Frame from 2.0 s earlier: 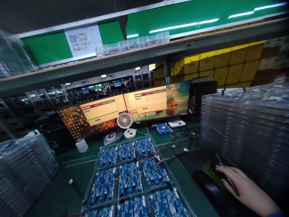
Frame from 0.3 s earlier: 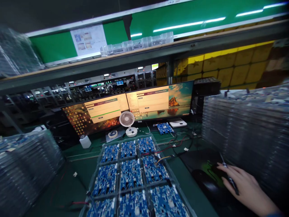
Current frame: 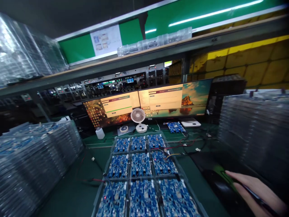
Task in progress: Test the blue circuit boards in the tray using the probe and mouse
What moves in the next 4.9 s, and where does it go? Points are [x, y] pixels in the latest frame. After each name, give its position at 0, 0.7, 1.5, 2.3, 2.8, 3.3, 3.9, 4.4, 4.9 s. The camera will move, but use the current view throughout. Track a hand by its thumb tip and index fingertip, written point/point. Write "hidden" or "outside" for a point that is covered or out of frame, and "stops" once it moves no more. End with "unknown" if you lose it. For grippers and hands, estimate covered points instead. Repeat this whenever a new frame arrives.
black marker pen: [236, 182] [199, 195] [124, 189] [128, 186] [134, 200] [207, 203] [203, 200] [195, 197] [179, 187]
clear plastic tray of blue circuit boards: [141, 166] [141, 166] [141, 166] [141, 166] [141, 166] [141, 166] [141, 172] [140, 171] [132, 167]
red and black probe cable: [99, 180] [99, 180] [99, 180] [99, 180] [99, 180] [96, 179] [102, 176] [103, 173] [111, 173]
black pen cap: hidden outside outside [115, 216] [124, 215] [188, 175] [195, 180] [189, 178] [174, 172]

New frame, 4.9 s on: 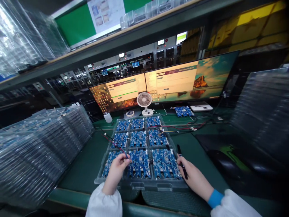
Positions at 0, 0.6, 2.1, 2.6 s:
red and black probe cable: [120, 149] [126, 149] [118, 146] [118, 145]
left hand: [130, 158]/[129, 157] [138, 159]/[139, 159] [126, 150]/[128, 147] [127, 148]/[128, 147]

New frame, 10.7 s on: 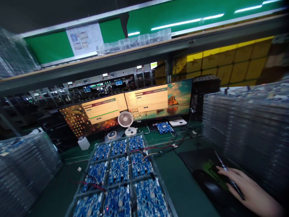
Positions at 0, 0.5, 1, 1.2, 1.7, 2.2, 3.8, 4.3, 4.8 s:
black marker pen: [229, 175] [232, 174] [237, 174] [239, 174] [242, 174] [242, 174] [206, 183] [209, 185] [211, 189]
black pen cap: [218, 157] [222, 158] [229, 156] [231, 156] [234, 156] [234, 156] [197, 165] hidden hidden
right hand: [227, 181]/[217, 172] [227, 180]/[218, 170] [231, 180]/[223, 170] [232, 179]/[224, 169] [234, 179]/[226, 169] [234, 180]/[227, 168] [205, 196]/[197, 183] unknown

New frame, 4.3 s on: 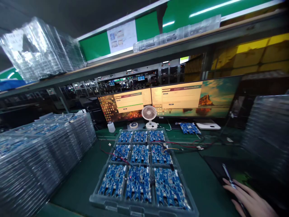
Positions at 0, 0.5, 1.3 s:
black marker pen: [240, 195] [243, 198] [248, 204]

